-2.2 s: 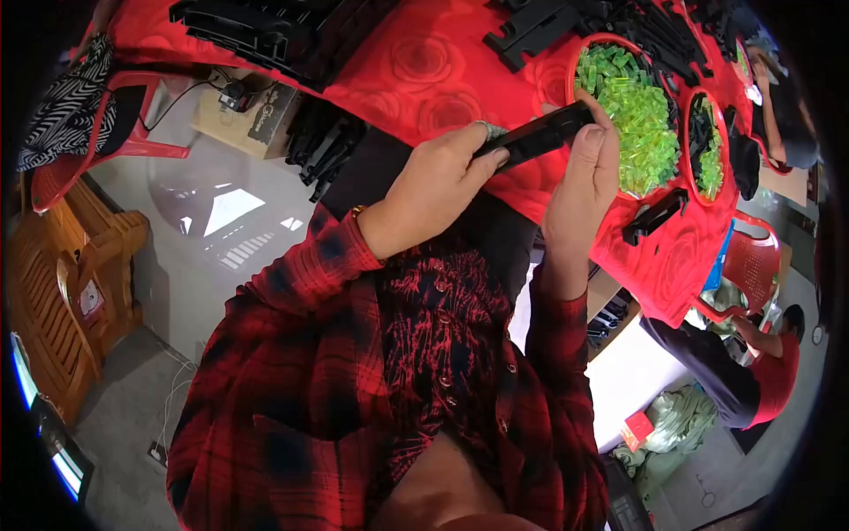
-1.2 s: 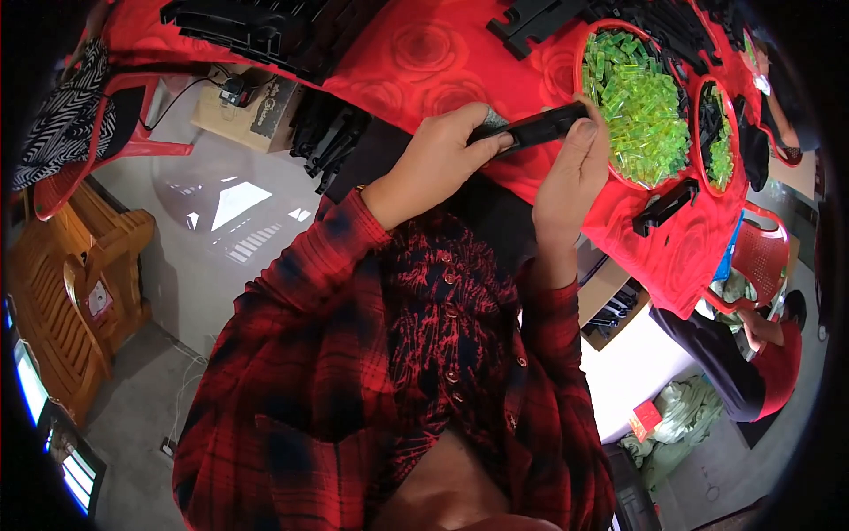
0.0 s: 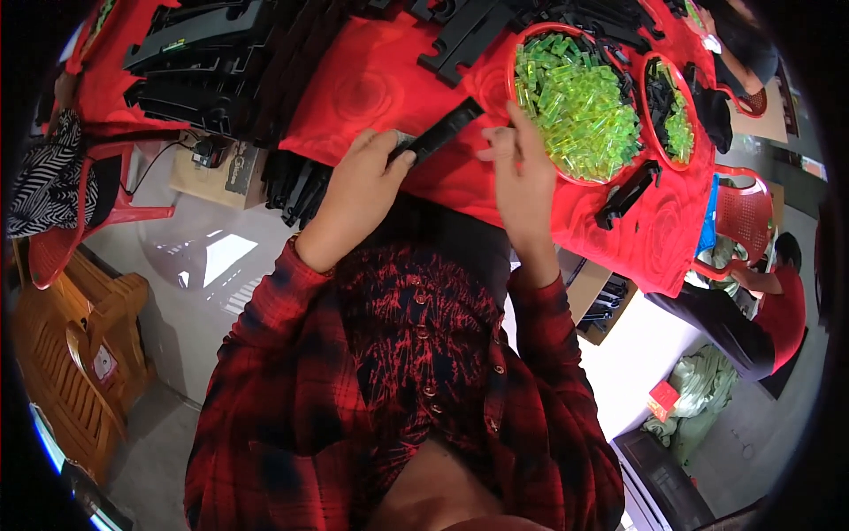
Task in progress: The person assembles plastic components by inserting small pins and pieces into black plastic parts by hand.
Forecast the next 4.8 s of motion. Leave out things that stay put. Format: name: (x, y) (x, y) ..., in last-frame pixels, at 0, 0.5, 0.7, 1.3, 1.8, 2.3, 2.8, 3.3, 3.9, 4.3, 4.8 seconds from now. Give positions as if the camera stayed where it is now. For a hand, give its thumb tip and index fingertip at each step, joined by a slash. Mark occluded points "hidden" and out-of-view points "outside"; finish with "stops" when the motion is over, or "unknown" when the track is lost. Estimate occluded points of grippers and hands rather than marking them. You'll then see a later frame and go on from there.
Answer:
long black plastic housing: (414, 153) (435, 152) (449, 148) (473, 141) (475, 140) (481, 135) (486, 137) (465, 148) (475, 161) (483, 175) (462, 130)
small yellow-green translucent vial: hidden hidden hidden (502, 134) (496, 138) (502, 136) (509, 135) (537, 131) (559, 139) (568, 137) (499, 136)
left hand: (410, 158)/(405, 151) (430, 150)/(425, 131) (444, 147)/(442, 129) (464, 141)/(449, 121) (470, 139)/(453, 117) (475, 135)/(457, 113) (480, 134)/(466, 115) (443, 136)/(443, 127) (474, 172)/(491, 163) (473, 184)/(493, 167) (455, 148)/(461, 113)
right hand: (503, 131)/(505, 111) (555, 122)/(582, 126) (575, 124)/(599, 127) (514, 134)/(513, 124) (509, 136)/(506, 127) (506, 140)/(510, 128) (515, 136)/(519, 127) (548, 138)/(547, 128) (569, 149)/(572, 137) (580, 147)/(585, 133) (509, 141)/(512, 131)

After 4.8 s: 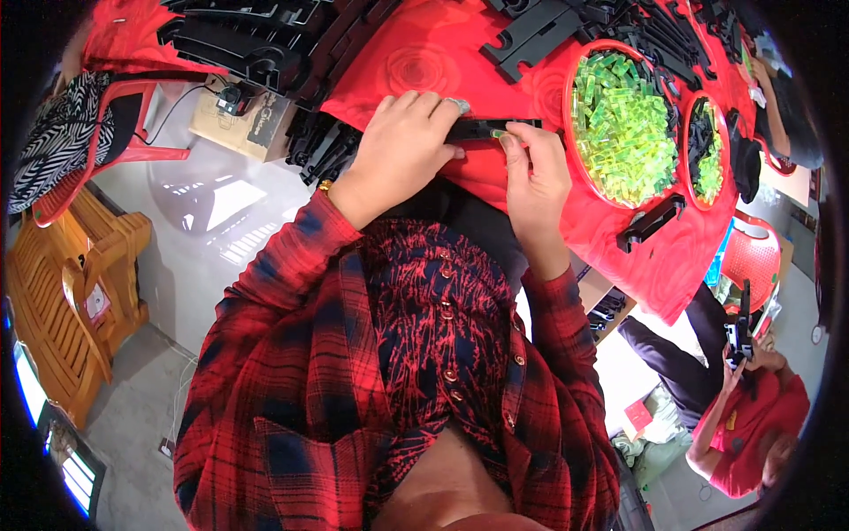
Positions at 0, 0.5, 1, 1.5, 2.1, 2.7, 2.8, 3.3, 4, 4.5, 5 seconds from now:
long black plastic housing: (462, 129) (454, 130) (457, 130) (459, 131) (460, 131) (459, 132) (461, 131) (468, 129) (486, 152) (515, 232) (499, 260)
left hand: (455, 146)/(461, 112) (452, 148)/(437, 118) (457, 148)/(446, 117) unknown
right hand: (509, 140)/(512, 129) (498, 131)/(506, 124) (504, 131)/(509, 124) (504, 136)/(509, 130) (504, 135)/(511, 131) (505, 135)/(512, 128) (515, 138)/(521, 129) (623, 164)/(628, 161) (616, 164)/(616, 148) (613, 206)/(607, 181) (594, 225)/(596, 208)

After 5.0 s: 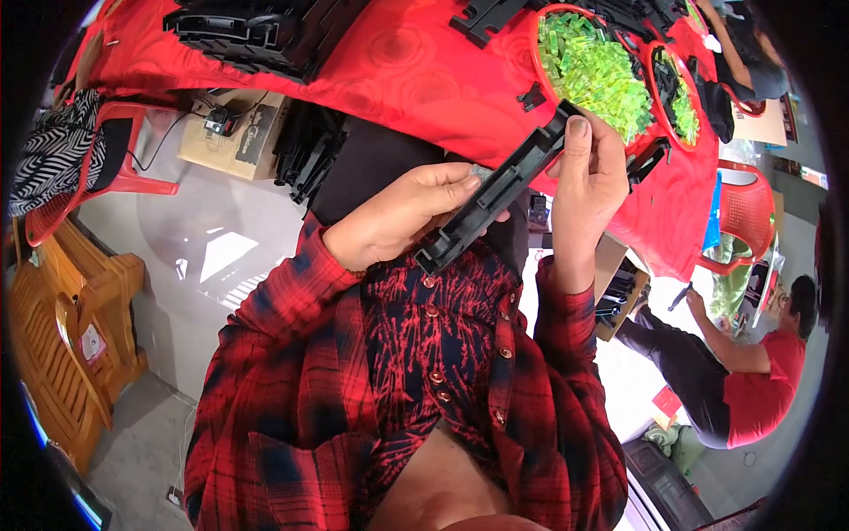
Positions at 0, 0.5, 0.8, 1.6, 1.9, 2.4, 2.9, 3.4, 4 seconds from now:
long black plastic housing: (499, 190) (495, 191) (476, 161) (473, 117) (472, 117) (463, 133) (444, 143) (284, 194) hidden
left hand: (477, 175)/(502, 189) (469, 177)/(499, 195) (451, 155)/(477, 167) (444, 144)/(464, 131) (441, 136)/(462, 123) (439, 141)/(454, 137) (423, 150)/(434, 149) (300, 199)/(296, 198) (340, 137)/(341, 125)
right hand: (577, 120)/(574, 112) (568, 122)/(566, 114) (536, 145)/(559, 114) (463, 169)/(486, 110) (463, 160)/(488, 107) (454, 159)/(475, 118) (436, 171)/(456, 131) (501, 128)/(500, 110) (508, 126)/(503, 111)

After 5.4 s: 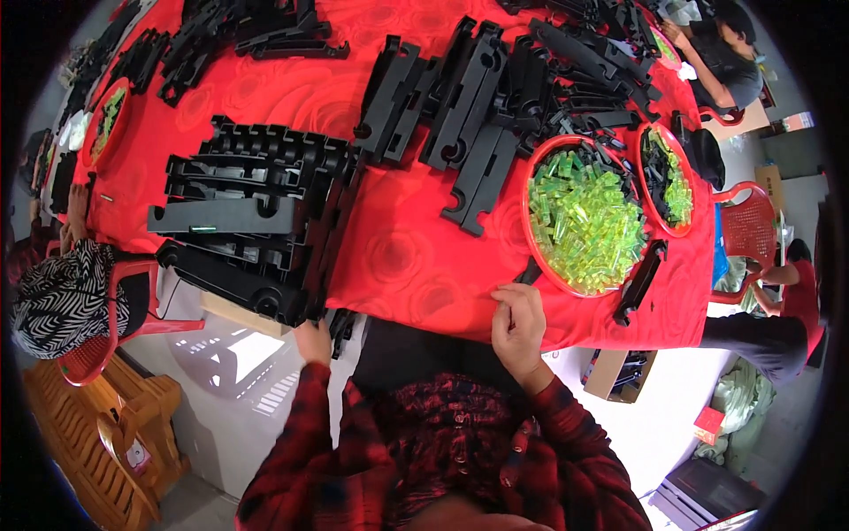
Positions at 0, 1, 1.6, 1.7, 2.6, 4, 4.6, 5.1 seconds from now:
long black plastic housing: (466, 97) (469, 86) (480, 94) (487, 113) (476, 251) stops
left hand: (323, 319)/(313, 311) (476, 105)/(452, 73) (494, 124)/(472, 96) (499, 133)/(486, 109) (460, 228)/(489, 216) (469, 226)/(493, 211) (472, 230)/(486, 213) (472, 233)/(486, 217)
right hand: (505, 305)/(500, 294) (494, 308)/(494, 293) (494, 306)/(493, 294) (493, 307)/(493, 294) (533, 292)/(536, 276) (551, 170)/(554, 165) (498, 228)/(500, 227) (492, 239)/(497, 236)

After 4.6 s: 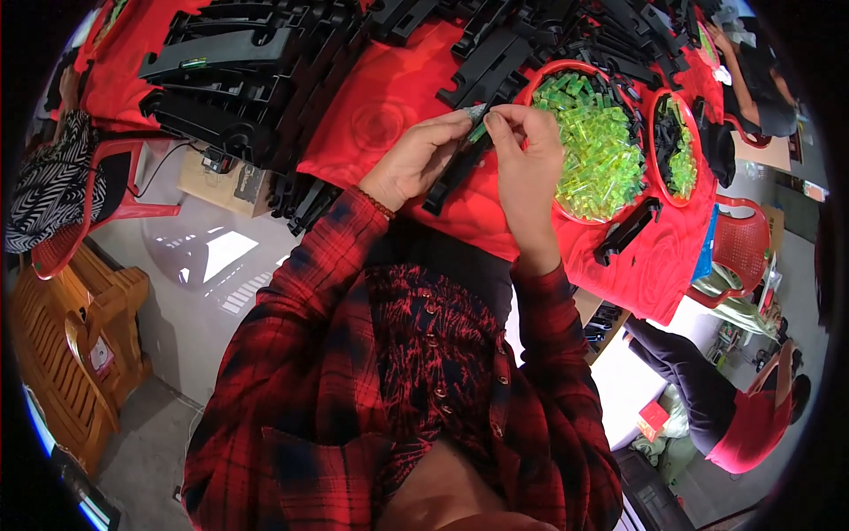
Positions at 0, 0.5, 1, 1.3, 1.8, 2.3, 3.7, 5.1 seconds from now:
right hand: (491, 117)/(494, 118) (483, 128)/(489, 127) (497, 138)/(500, 127) (480, 140)/(485, 123) (485, 142)/(491, 129) (490, 138)/(490, 131) (479, 145)/(498, 126) (474, 140)/(488, 140)

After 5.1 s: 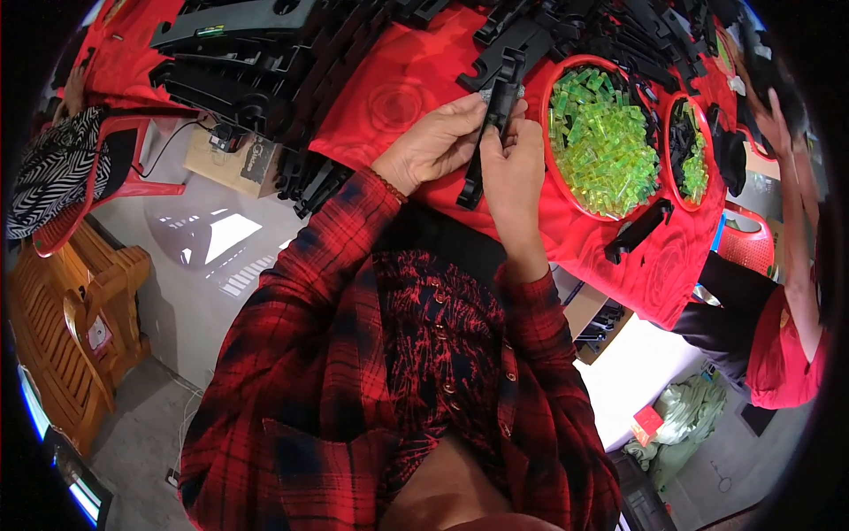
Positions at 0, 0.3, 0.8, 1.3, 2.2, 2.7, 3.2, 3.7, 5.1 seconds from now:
left hand: (487, 104)/(509, 94) (488, 106)/(511, 96) (486, 106)/(514, 110) (483, 103)/(506, 110) (480, 113)/(502, 117) (485, 103)/(508, 109) (478, 104)/(501, 108) (482, 101)/(501, 105) (487, 109)/(506, 112)
right hand: (492, 128)/(505, 129) (492, 126)/(503, 127) (500, 126)/(530, 107) (497, 135)/(503, 113) (493, 146)/(497, 131) (498, 142)/(506, 117) (490, 146)/(499, 129) (509, 130)/(516, 119) (506, 117)/(512, 112)

